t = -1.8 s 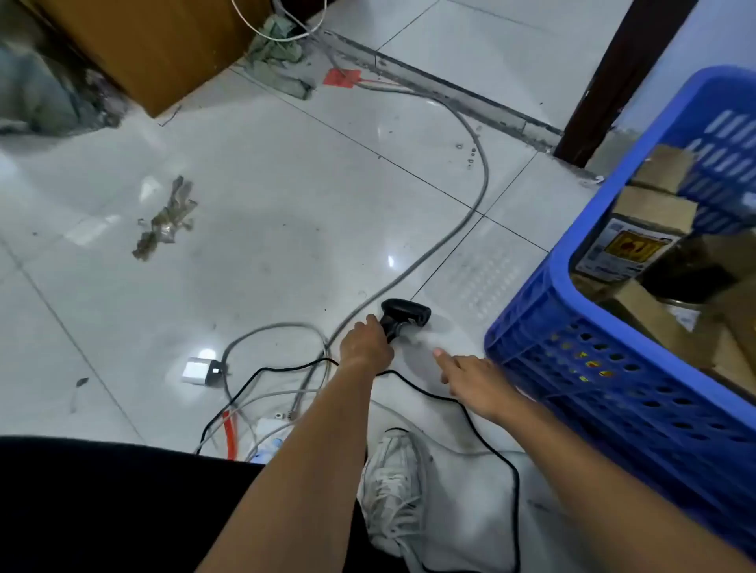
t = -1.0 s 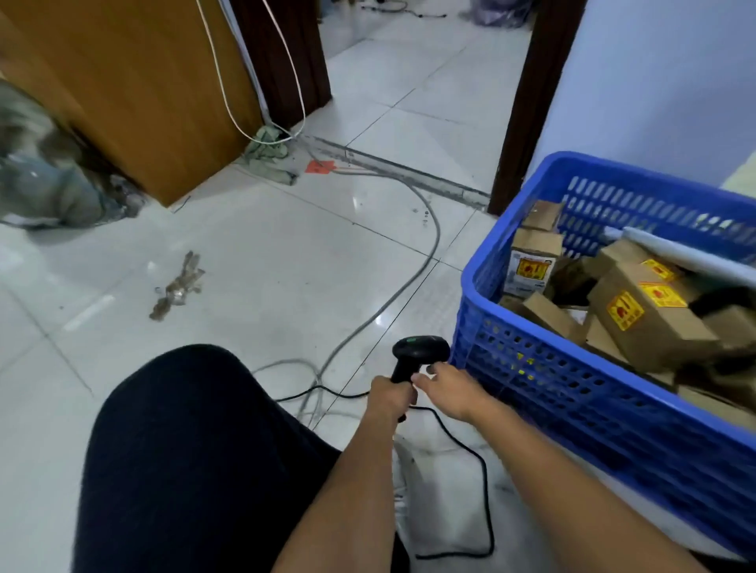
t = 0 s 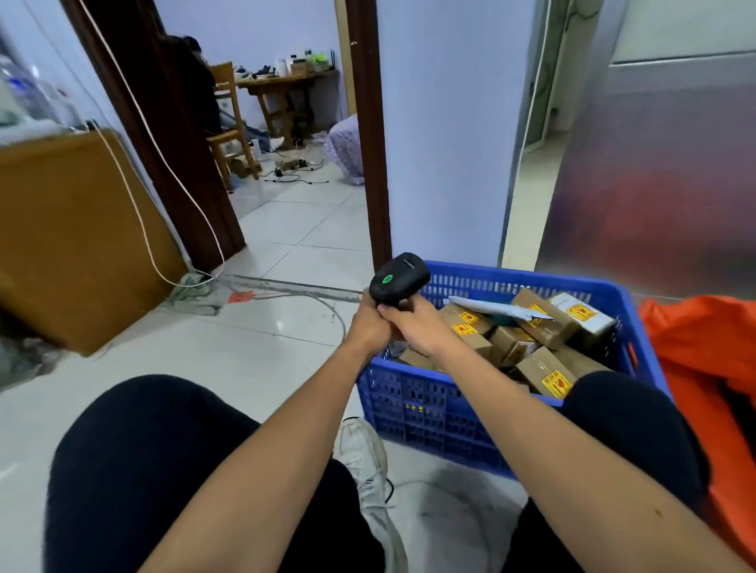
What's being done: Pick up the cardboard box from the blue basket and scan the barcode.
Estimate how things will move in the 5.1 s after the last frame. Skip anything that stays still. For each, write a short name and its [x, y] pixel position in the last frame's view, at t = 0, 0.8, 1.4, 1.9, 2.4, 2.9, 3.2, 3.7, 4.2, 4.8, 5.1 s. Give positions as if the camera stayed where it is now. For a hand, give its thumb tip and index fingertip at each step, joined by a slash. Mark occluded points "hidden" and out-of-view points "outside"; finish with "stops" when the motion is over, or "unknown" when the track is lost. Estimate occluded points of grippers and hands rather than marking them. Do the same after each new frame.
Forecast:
black barcode scanner: [398, 285] [477, 254] [472, 245] [395, 226] [407, 227] [449, 235] [450, 228] [471, 253] [467, 259] [486, 264] [492, 266]
cardboard box with white label and yellow stickers: [468, 339] [468, 339] [468, 339] [468, 339] [464, 353] [513, 285] [546, 264] [554, 276] [556, 285] [557, 324] [545, 328]
left hand: [395, 318]/[394, 301] [485, 302]/[490, 299] [464, 273]/[474, 268] [400, 245]/[398, 243] [411, 247]/[409, 241] [454, 249]/[454, 252] [467, 246]/[467, 248] [494, 257]/[497, 266] [496, 269]/[494, 274] [507, 275]/[508, 275] [524, 275]/[524, 278]
right hand: [378, 309]/[386, 297] [460, 279]/[465, 263] [454, 254]/[457, 260] [460, 318]/[472, 314] [466, 352]/[484, 351] [525, 280]/[539, 274] [556, 276]/[577, 244] [589, 289]/[584, 236] [586, 260]/[590, 246] [582, 254]/[595, 253] [577, 262]/[581, 259]

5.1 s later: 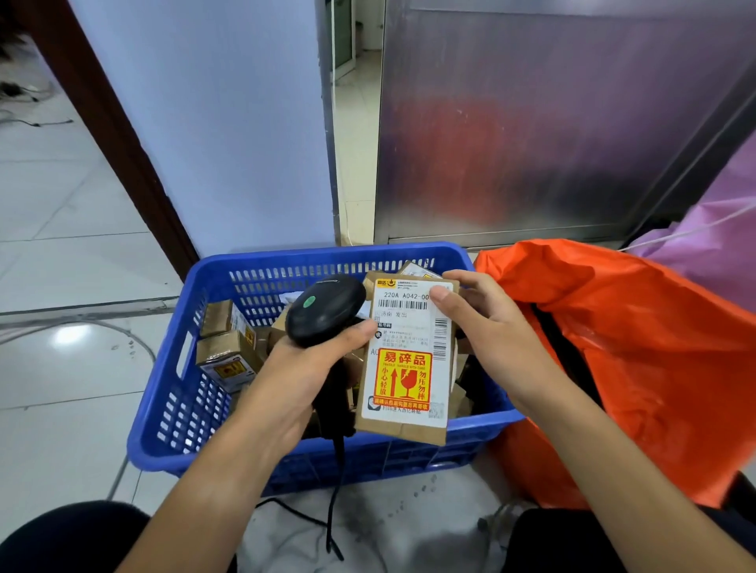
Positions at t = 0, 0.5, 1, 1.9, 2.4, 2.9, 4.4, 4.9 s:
black barcode scanner: [325, 319] [307, 312] [304, 305] [333, 323] [334, 325] [330, 325] [482, 319] [525, 350]
cardboard box with white label and yellow stickers: [409, 357] [389, 337] [437, 308] [446, 296] [444, 296] [458, 292] [552, 331] [606, 317]
left hand: [375, 328]/[375, 323] [364, 322]/[362, 313] [343, 318]/[343, 330] [380, 345]/[359, 371] [380, 346]/[358, 377] [379, 347]/[355, 377] [522, 329]/[505, 353] [532, 370]/[526, 374]
right hand: [438, 288]/[439, 272] [390, 335]/[392, 308] [420, 313]/[444, 289] [427, 301]/[458, 277] [426, 303]/[458, 276] [435, 297]/[471, 279] [545, 334]/[569, 319] [616, 328]/[606, 340]

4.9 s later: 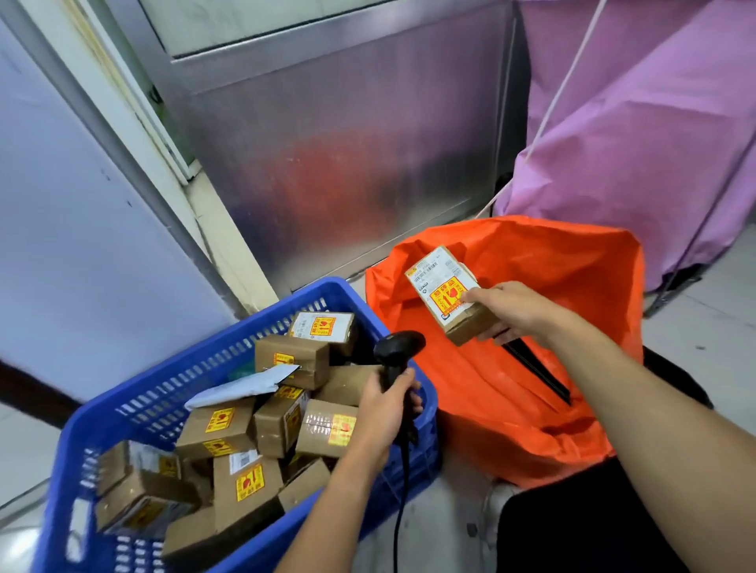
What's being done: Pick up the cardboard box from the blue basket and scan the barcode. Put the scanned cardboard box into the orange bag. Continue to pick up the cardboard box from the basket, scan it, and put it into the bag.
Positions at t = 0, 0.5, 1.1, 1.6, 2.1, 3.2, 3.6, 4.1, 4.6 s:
black barcode scanner: [398, 357] [403, 359] [396, 352] [396, 351] [379, 372] [102, 444] [124, 422] [115, 424] [82, 430]
cardboard box with white label and yellow stickers: [450, 294] [461, 283] [428, 349] [419, 343] [419, 343] hidden hidden hidden hidden
cardboard box with white label and yellow stickers: [331, 429] [331, 429] [331, 429] [331, 429] [331, 429] [331, 429] [331, 429] [348, 435] [340, 423]
left hand: [410, 373]/[410, 379] [411, 360]/[422, 396] [403, 357]/[418, 376] [399, 351]/[412, 370] [382, 374]/[387, 393] [106, 458]/[116, 453] [130, 436]/[140, 438] [125, 432]/[133, 432] [112, 432]/[130, 435]
right hand: [461, 300]/[465, 312] [472, 290]/[475, 298] [442, 359]/[447, 372] [454, 358]/[453, 366] [425, 329]/[427, 341] [302, 434]/[293, 393] [295, 454]/[284, 405] [308, 439]/[309, 393] [316, 416]/[324, 368]

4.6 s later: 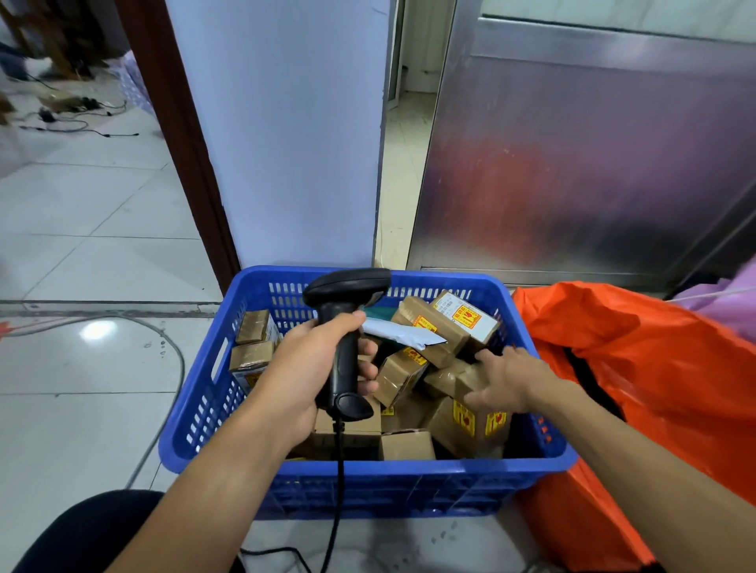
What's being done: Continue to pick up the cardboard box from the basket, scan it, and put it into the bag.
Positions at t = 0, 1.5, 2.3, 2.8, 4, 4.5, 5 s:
black barcode scanner: [344, 298] [303, 304] [355, 310] [361, 312] [372, 322] [369, 320] [382, 330]
cardboard box with white label and yellow stickers: [476, 416] [415, 293] [460, 296] [485, 324] [475, 325] [475, 325] [527, 317]
left hand: [369, 314]/[367, 323] [360, 298]/[366, 312] [383, 321]/[382, 324] [385, 336]/[382, 324] [391, 332]/[380, 331] [387, 333]/[377, 327] [397, 370]/[398, 352]
right hand: [464, 397]/[479, 358] [449, 321]/[477, 263] [454, 302]/[451, 300] [477, 329]/[493, 316] [471, 330]/[484, 315] [470, 332]/[484, 318] [523, 313]/[542, 322]

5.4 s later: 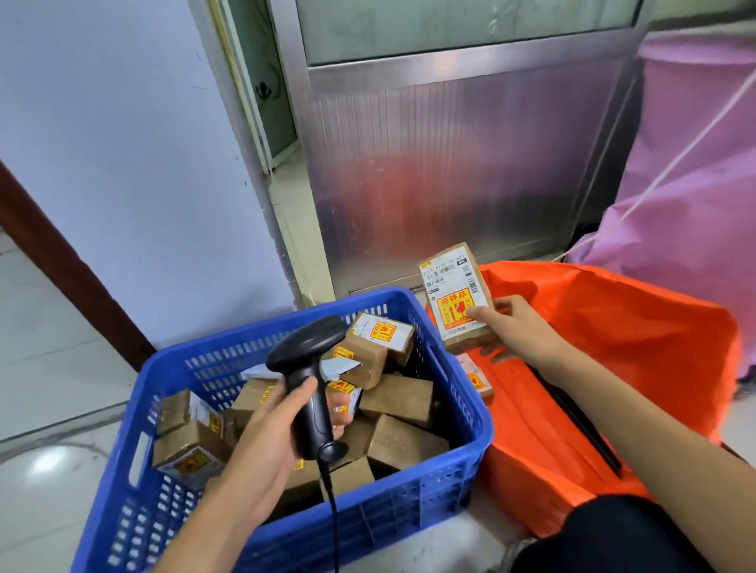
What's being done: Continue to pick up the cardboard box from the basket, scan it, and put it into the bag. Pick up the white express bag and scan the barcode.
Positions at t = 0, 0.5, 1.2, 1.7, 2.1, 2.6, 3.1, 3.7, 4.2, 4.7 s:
black barcode scanner: [305, 354] [430, 369] [453, 372] [451, 371] [448, 365] [321, 292] [226, 357] [194, 335] [188, 335] [159, 352]
cardboard box with white label and yellow stickers: [458, 298] [512, 378] [501, 420] [482, 396] [483, 397] [483, 397] hidden hidden hidden hidden
white plastic express bag: [325, 370] [325, 370] [325, 370] [325, 370] [325, 370] [325, 370] [325, 370] [292, 369] [278, 351] [270, 333]
left hand: [316, 383]/[324, 370] [440, 405]/[438, 403] [471, 402]/[469, 409] [469, 400]/[467, 408] [469, 391]/[467, 404] [333, 330]/[327, 339] [236, 384]/[224, 397] [206, 358]/[182, 378] [202, 362]/[183, 383] [198, 358]/[202, 359]
right hand: [464, 309]/[483, 310] [521, 383]/[526, 399] [521, 428]/[521, 439] [503, 414]/[501, 421] [524, 388]/[529, 396] [443, 323]/[451, 338] [364, 347]/[370, 350] [320, 386]/[320, 347] [323, 336]/[325, 334] [326, 326]/[310, 323]

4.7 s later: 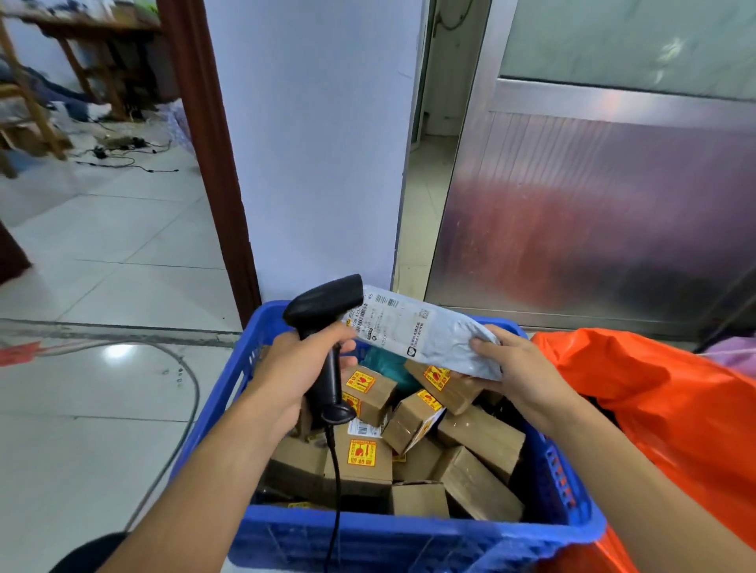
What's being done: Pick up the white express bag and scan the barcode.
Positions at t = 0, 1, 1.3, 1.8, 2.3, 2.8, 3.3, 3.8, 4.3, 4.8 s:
black barcode scanner: [321, 312] [331, 312] [338, 312] [368, 325] [393, 342] [372, 332] stops
white plastic express bag: [419, 331] [395, 345] [401, 355] [418, 390] [440, 405] [485, 338] [487, 323] stops
left hand: [355, 331]/[351, 332] [371, 327]/[369, 335] [364, 330]/[360, 340] [391, 361]/[389, 357] [406, 379]/[407, 375] [396, 360]/[392, 357] [395, 357]/[393, 360] stops
right hand: [470, 343]/[453, 334] [444, 448]/[408, 424] [447, 452]/[405, 413] [427, 387]/[401, 367] [425, 392]/[407, 373] [473, 356]/[465, 345] [476, 347]/[478, 330] [473, 346]/[477, 328] [472, 348]/[476, 330] [469, 353]/[470, 337]

